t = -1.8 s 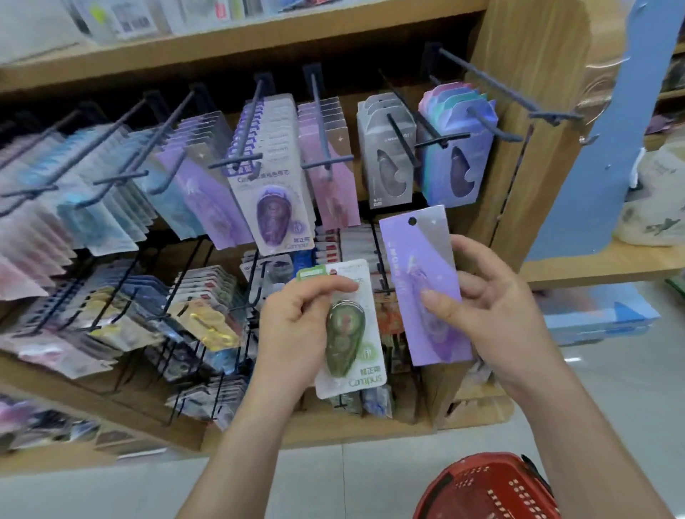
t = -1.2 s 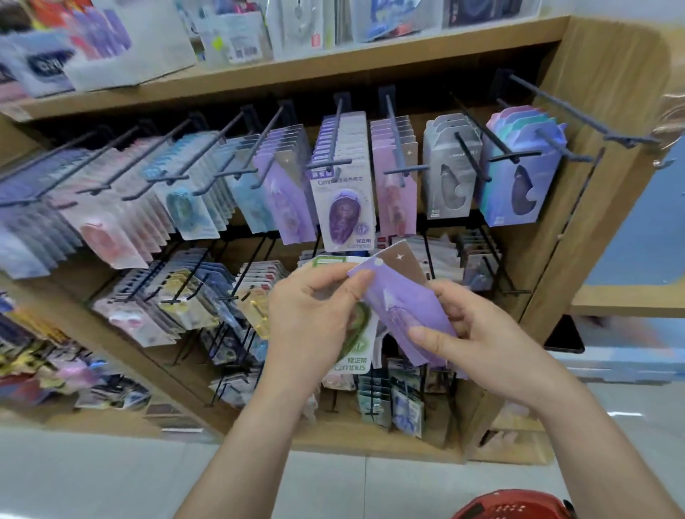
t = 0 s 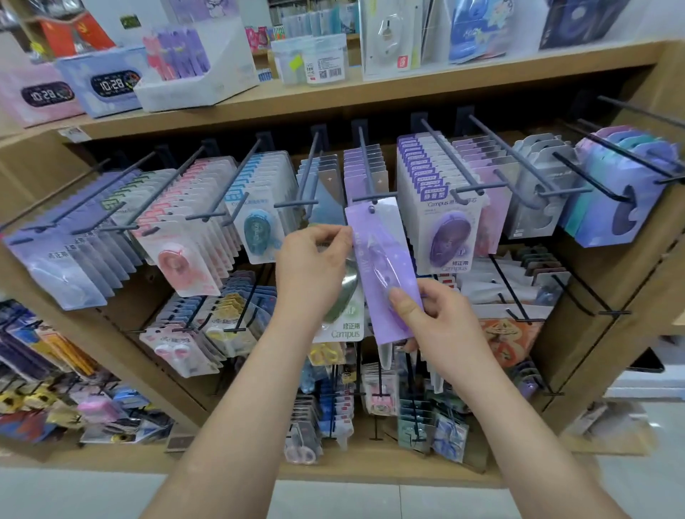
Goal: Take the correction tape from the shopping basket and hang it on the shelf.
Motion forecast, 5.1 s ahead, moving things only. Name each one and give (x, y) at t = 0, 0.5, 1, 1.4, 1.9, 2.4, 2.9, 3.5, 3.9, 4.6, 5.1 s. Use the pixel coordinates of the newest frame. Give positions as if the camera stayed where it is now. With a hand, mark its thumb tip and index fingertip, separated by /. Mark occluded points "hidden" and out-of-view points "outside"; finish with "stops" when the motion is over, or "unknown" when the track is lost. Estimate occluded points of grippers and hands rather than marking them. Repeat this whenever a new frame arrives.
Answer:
green correction tape pack: (345, 300) (331, 321) (269, 325) (223, 319) (180, 325) (91, 299) (96, 276) (117, 248) (119, 240) hidden hidden
purple correction tape pack: (383, 270) (372, 228) (361, 229) (361, 229) (361, 229) (361, 229) (361, 229) (361, 229) (361, 229) (361, 229) hidden
left hand: (349, 224)/(356, 233) (325, 274)/(338, 267) (259, 280)/(254, 260) (171, 295)/(165, 295) (123, 306)/(114, 299) (66, 250)/(58, 249) (78, 226)/(78, 223) (97, 260)/(104, 228) (102, 273)/(105, 243) (285, 492)/(306, 509) outside
right hand: (391, 286)/(388, 296) (378, 242)/(375, 264) (342, 281)/(366, 274) (260, 315)/(251, 319) (225, 317)/(212, 307) (124, 298)/(102, 303) (121, 278)/(96, 285) (138, 284)/(117, 266) (166, 315)/(144, 310) outside outside

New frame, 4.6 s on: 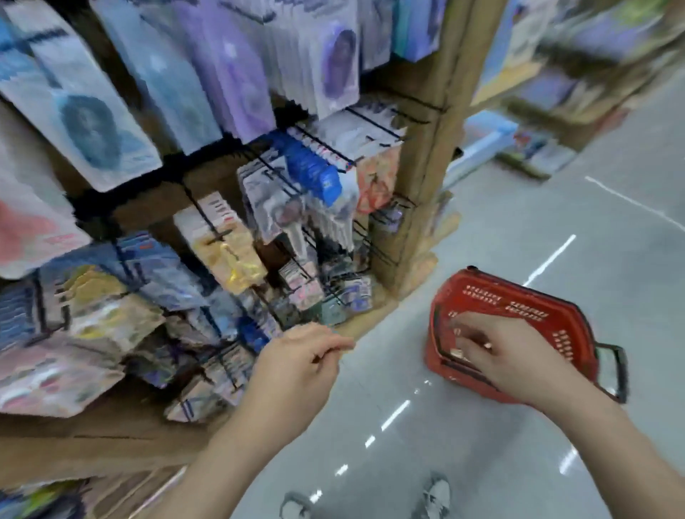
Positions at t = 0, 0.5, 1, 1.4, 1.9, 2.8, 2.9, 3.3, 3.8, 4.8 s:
pink correction tape pack: hidden hidden (512, 335) (512, 335) (512, 335) (515, 342) (513, 337) (535, 298) (589, 238) (626, 149)
purple correction tape pack: hidden hidden (475, 371) (475, 371) (478, 334) (507, 366) (506, 367) (530, 327) (603, 248) (652, 174)
green correction tape pack: hidden hidden (485, 352) (485, 352) (492, 355) (505, 369) (507, 368) (528, 326) hidden hidden
left hand: (333, 346)/(353, 346) (533, 337)/(562, 337) (494, 307)/(499, 310) (478, 347)/(481, 349) (467, 325)/(468, 325) (498, 337)/(501, 335) (499, 333)/(501, 328) (523, 314)/(525, 314) (571, 238)/(566, 234) (595, 121)/(594, 123)
right hand: (457, 344)/(440, 336) outside (561, 342)/(559, 334) (500, 354)/(505, 352) (489, 357)/(492, 355) (510, 356)/(518, 361) (513, 354)/(532, 362) (533, 318)/(531, 314) (575, 250)/(590, 242) (609, 183)/(629, 175)

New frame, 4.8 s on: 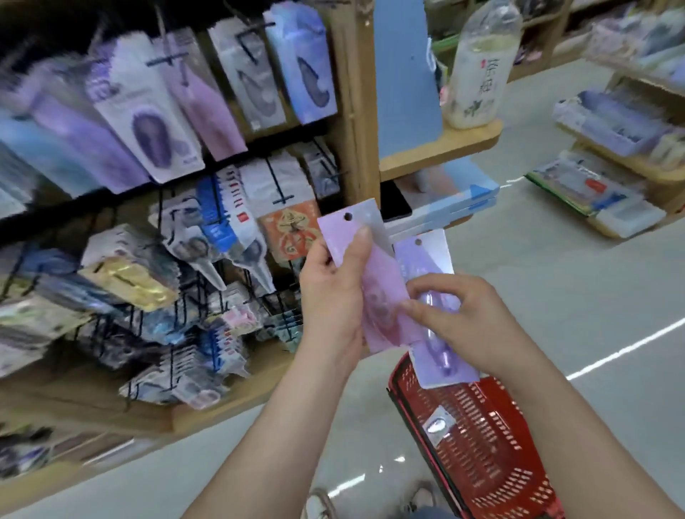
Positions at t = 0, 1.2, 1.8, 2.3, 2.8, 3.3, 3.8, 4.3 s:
pink correction tape pack: (369, 278) (204, 165) (210, 146) (208, 127) (204, 115) stops
purple correction tape pack: (436, 310) (244, 247) (262, 210) (280, 195) (253, 183) (231, 201) (162, 206) (56, 187)
green correction tape pack: hidden hidden (242, 231) (261, 207) (276, 176) (247, 185) (217, 222) (137, 226)
left hand: (367, 234)/(364, 236) (175, 96)/(181, 103) (178, 105)/(160, 79) (219, 139)/(179, 96) (214, 137)/(214, 128) (207, 172)/(205, 157) (119, 165)/(129, 166) (15, 137)/(4, 134)
right hand: (394, 307)/(404, 305) (233, 209)/(224, 223) (245, 180)/(238, 199) (273, 188)/(257, 183) (237, 180)/(279, 112) (208, 194)/(208, 148) (175, 237)/(168, 213) (92, 246)/(104, 236)

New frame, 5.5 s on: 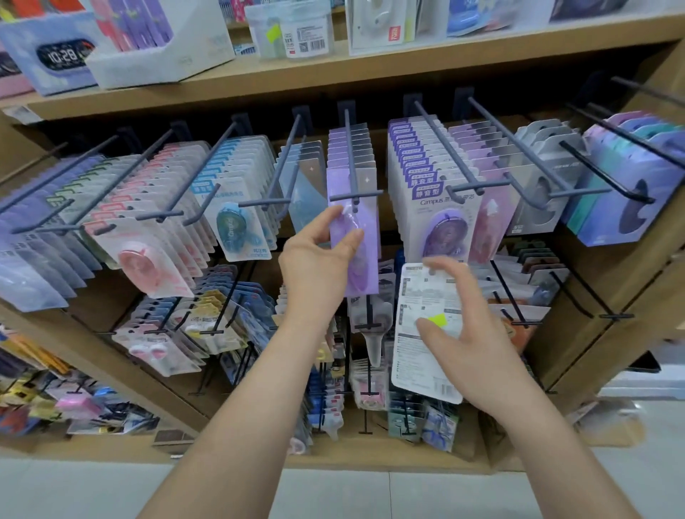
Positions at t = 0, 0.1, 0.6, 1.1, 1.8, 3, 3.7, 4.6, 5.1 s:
green correction tape pack: (430, 332) (438, 327) (422, 299) (432, 311) (299, 357) outside outside (43, 238) (44, 246)
left hand: (357, 225)/(342, 200) (358, 215)/(344, 194) (436, 274)/(416, 266) (357, 282)/(379, 266) (271, 322)/(276, 324) (1, 242)/(2, 254) (13, 227)/(9, 207) (1, 280)/(21, 261) (31, 328)/(37, 321)
right hand: (418, 318)/(418, 263) (420, 315)/(455, 232) (427, 311)/(394, 276) (433, 335)/(434, 297) (324, 348)/(329, 350) (78, 312)/(75, 331) (55, 294)/(52, 311) (111, 263)/(108, 286) (128, 372)/(117, 372)

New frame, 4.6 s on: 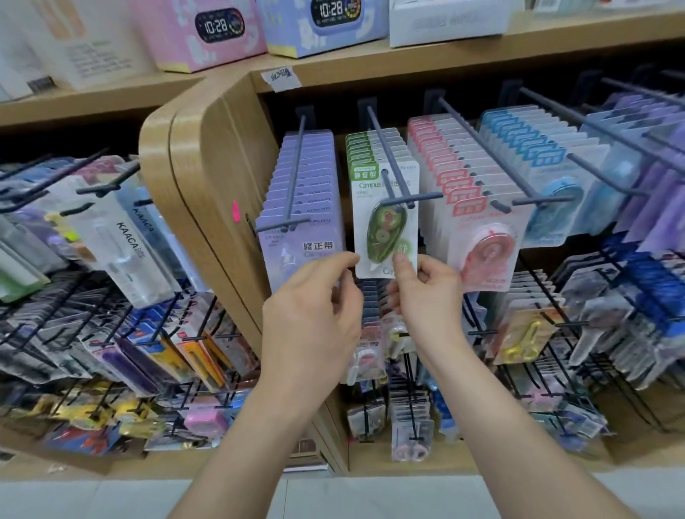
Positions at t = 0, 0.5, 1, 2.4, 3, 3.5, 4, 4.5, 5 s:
left hand: (348, 274)/(355, 250) (363, 332)/(383, 324) (630, 494)/(625, 489) outside outside outside outside outside outside
right hand: (398, 253)/(392, 281) (459, 382)/(446, 382) outside outside outside outside outside outside outside

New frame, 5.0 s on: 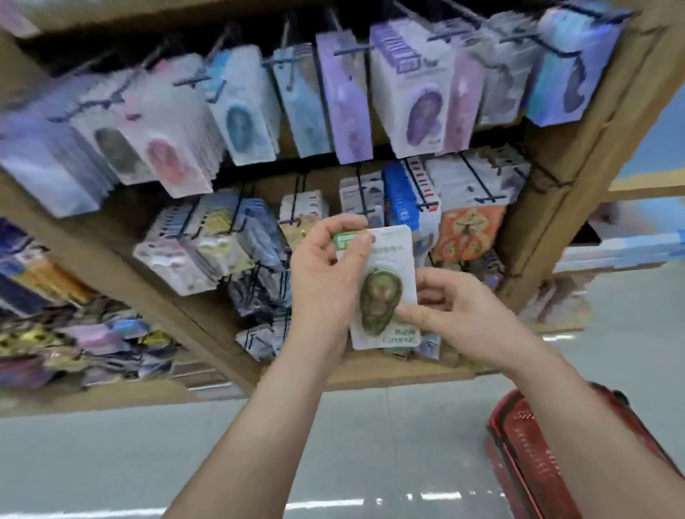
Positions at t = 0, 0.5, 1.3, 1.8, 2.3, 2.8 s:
green correction tape pack: (379, 289) (186, 239) (73, 161) (69, 164) (85, 155) (128, 142)
left hand: (366, 235)/(367, 229) (165, 195)/(164, 198) (40, 111)/(40, 116) (55, 111)/(48, 110) (61, 169)/(68, 143) (49, 173)/(53, 154)
right hand: (393, 309)/(387, 295) (218, 253)/(203, 248) (124, 186)/(112, 185) (90, 181)/(82, 191) (107, 166)/(105, 180) (146, 160)/(146, 165)

